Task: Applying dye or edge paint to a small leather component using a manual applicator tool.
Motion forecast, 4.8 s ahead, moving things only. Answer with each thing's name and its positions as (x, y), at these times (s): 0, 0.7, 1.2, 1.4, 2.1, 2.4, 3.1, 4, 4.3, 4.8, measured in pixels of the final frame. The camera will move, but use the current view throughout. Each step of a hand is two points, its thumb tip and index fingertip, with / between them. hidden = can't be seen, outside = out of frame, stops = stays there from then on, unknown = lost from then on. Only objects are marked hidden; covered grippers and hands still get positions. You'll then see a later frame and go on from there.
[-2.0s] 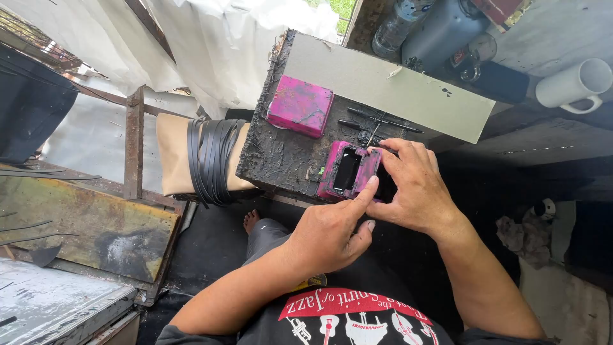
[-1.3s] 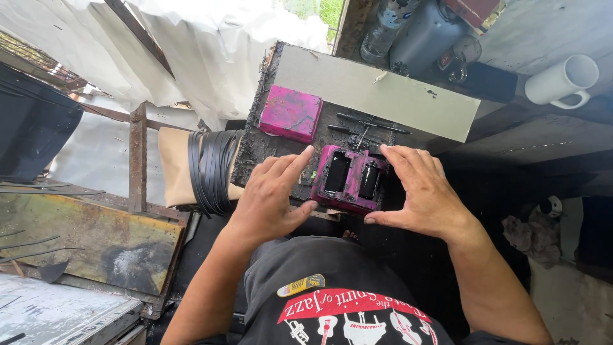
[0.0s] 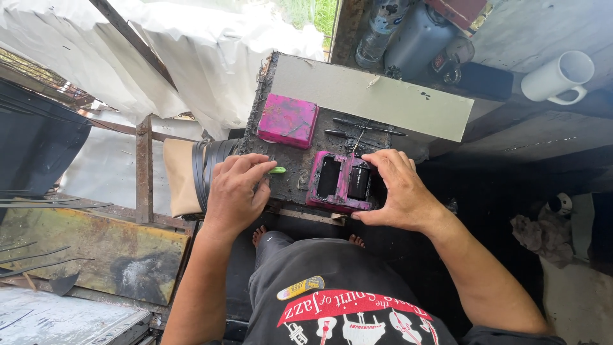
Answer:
pink plastic scraper frame: (346, 181) (346, 182) (345, 181) (345, 181) (347, 182) (353, 182) (292, 178) (307, 172) stops
left hand: (264, 180)/(273, 165) (323, 210)/(324, 140) (319, 210)/(323, 138) (319, 211)/(323, 138) (321, 211)/(319, 136) (321, 211)/(320, 136) (283, 225)/(248, 146) (303, 204)/(292, 132) (308, 203)/(293, 132) (305, 205)/(287, 134)
right hand: (358, 218)/(363, 158) (357, 211)/(369, 162) (359, 210)/(370, 163) (361, 210)/(371, 163) (360, 202)/(376, 160) (363, 200)/(382, 156) (311, 200)/(315, 150) (388, 135)/(387, 131) (367, 142)/(362, 148) (364, 132)/(362, 138)

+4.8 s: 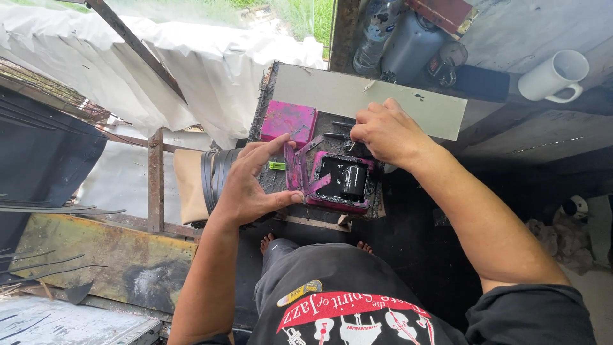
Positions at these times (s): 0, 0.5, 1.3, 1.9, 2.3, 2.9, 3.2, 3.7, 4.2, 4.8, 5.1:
pink plastic scraper frame: (301, 169) (306, 157) (339, 160) (336, 161) (336, 170) (323, 169) (312, 172) (289, 170) (274, 168) stops
thin metal awl: (352, 146) (385, 123) (366, 166) (355, 164) (353, 165) (350, 192) (350, 210) (361, 213) (362, 201) (385, 156) (377, 158)
left hand: (303, 201)/(285, 135) (304, 164)/(308, 131) (338, 160)/(343, 144) (338, 168)/(342, 144) (339, 181)/(339, 147) (323, 190)/(318, 141) (309, 201)/(306, 142) (285, 203)/(282, 141) (267, 198)/(268, 144) (267, 199)/(268, 145) (269, 200)/(265, 140)
right hand: (362, 134)/(360, 140) (382, 133)/(384, 113) (384, 164)/(384, 160) (369, 159)/(371, 158) (367, 161)/(368, 159) (356, 195)/(359, 194) (354, 219)/(356, 220) (363, 214)/(367, 216) (372, 204)/(372, 204) (394, 154)/(394, 152) (383, 161)/(387, 151)

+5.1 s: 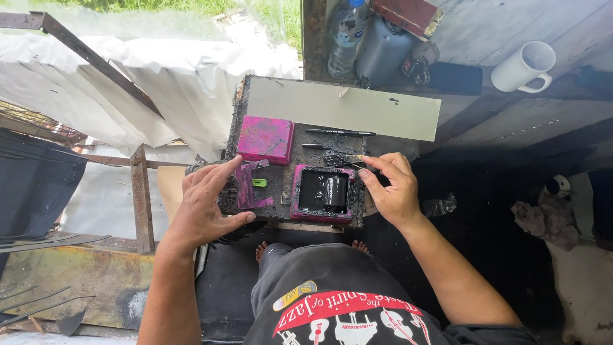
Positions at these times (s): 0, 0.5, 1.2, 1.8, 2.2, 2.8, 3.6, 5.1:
reddish-brown sanding block: (406, 14) (406, 14) (408, 14) (337, 103) stops
blue-grey dye bottle: (382, 53) (382, 53) (382, 53) (382, 53) (387, 46) (394, 39) (551, 147) (483, 243)
round blue-grey bottle cap: hidden hidden hidden (401, 14) (401, 14) (418, 1) outside (507, 234)
left hand: (250, 219)/(239, 159) (242, 222)/(214, 164) (172, 264)/(158, 249) (214, 265)/(211, 261) (223, 284)/(223, 288) (217, 293)/(212, 294) (371, 295)/(367, 244) (488, 247)/(489, 217)
right hand: (361, 170)/(364, 159) (435, 61)/(450, 42) (423, 37)/(441, 13) (355, 131)/(359, 94) (375, 50)/(417, 28) (387, 37)/(419, 25) (586, 166)/outside (449, 254)/(505, 221)

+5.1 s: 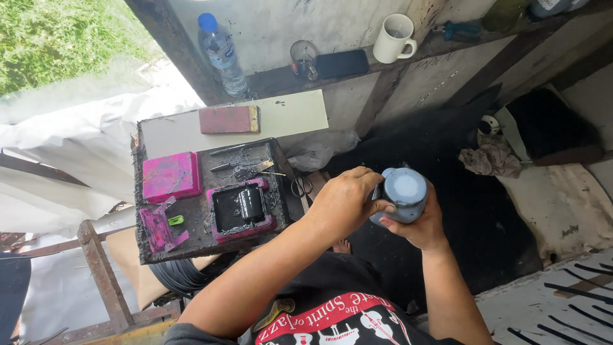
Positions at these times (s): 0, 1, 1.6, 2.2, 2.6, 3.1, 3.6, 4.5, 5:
blue-grey dye bottle: (398, 201) (408, 191) (399, 204) (402, 203) (389, 203) (389, 193) (391, 197) (357, 187) (341, 181)
round blue-grey bottle cap: (405, 187) (406, 175) (408, 189) (407, 186) (389, 191) (384, 179) (377, 184) (333, 174) (308, 173)
left hand: (388, 204)/(382, 178) (379, 198)/(378, 197) (354, 184)/(347, 187) (365, 182)/(381, 157) (360, 167)/(364, 167) (378, 151)/(359, 141) (383, 200)/(376, 163) (356, 174)/(317, 164) (322, 161)/(315, 130)
right hand: (374, 221)/(406, 176) (381, 207)/(423, 172) (379, 220)/(410, 179) (383, 223)/(411, 178) (380, 228)/(401, 179) (375, 217)/(405, 170) (370, 220)/(395, 166) (343, 215)/(366, 153) (332, 210)/(352, 149)

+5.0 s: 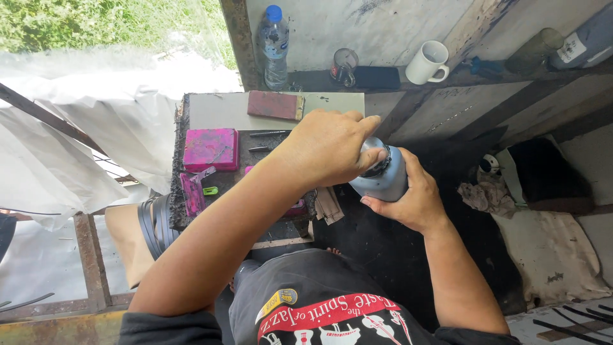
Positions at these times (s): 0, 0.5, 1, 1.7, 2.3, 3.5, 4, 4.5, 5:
blue-grey dye bottle: (382, 176) (384, 180) (382, 180) (363, 174) (319, 150) (273, 138) (271, 136) (275, 134) (281, 131)
round blue-grey bottle cap: (373, 155) (378, 158) (373, 158) (276, 130) (156, 221) (164, 221) (172, 216) (177, 213) (187, 207)
left hand: (382, 149)/(374, 122) (372, 176)/(377, 154) (376, 181)/(375, 144) (288, 136)/(277, 123) (146, 231)/(162, 204) (158, 232)/(170, 206) (168, 227)/(175, 201) (173, 224)/(182, 199) (186, 219)/(191, 192)
right hand: (364, 205)/(393, 150) (360, 204)/(388, 150) (360, 209)/(386, 151) (358, 200)/(370, 142) (312, 172)/(285, 149) (264, 151)/(240, 162) (262, 152)/(239, 163) (264, 147)/(241, 161) (272, 144)/(245, 153)

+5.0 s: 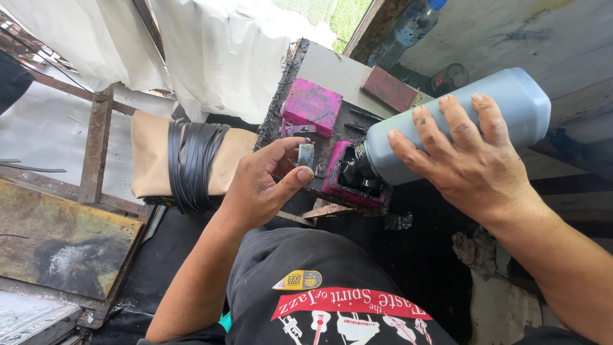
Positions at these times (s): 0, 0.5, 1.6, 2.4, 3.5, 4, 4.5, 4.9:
blue-grey dye bottle: (452, 127) (447, 154) (413, 178) (409, 172) (410, 180) (412, 178) (414, 174) (418, 176)
round blue-grey bottle cap: (306, 158) (340, 152) (383, 137) (371, 148) (380, 145) stops
left hand: (309, 171)/(307, 143) (346, 176)/(339, 126) (393, 165)/(378, 115) (381, 173)/(365, 130) (385, 169)/(377, 124) (387, 168)/(374, 125) (383, 171)/(373, 127) (388, 171)/(378, 127)
right hand: (426, 135)/(397, 131) (424, 170)/(426, 129) (395, 209)/(427, 151) (393, 200)/(430, 147) (397, 206)/(424, 154) (397, 203)/(426, 152) (399, 200)/(430, 149) (394, 200)/(424, 150)

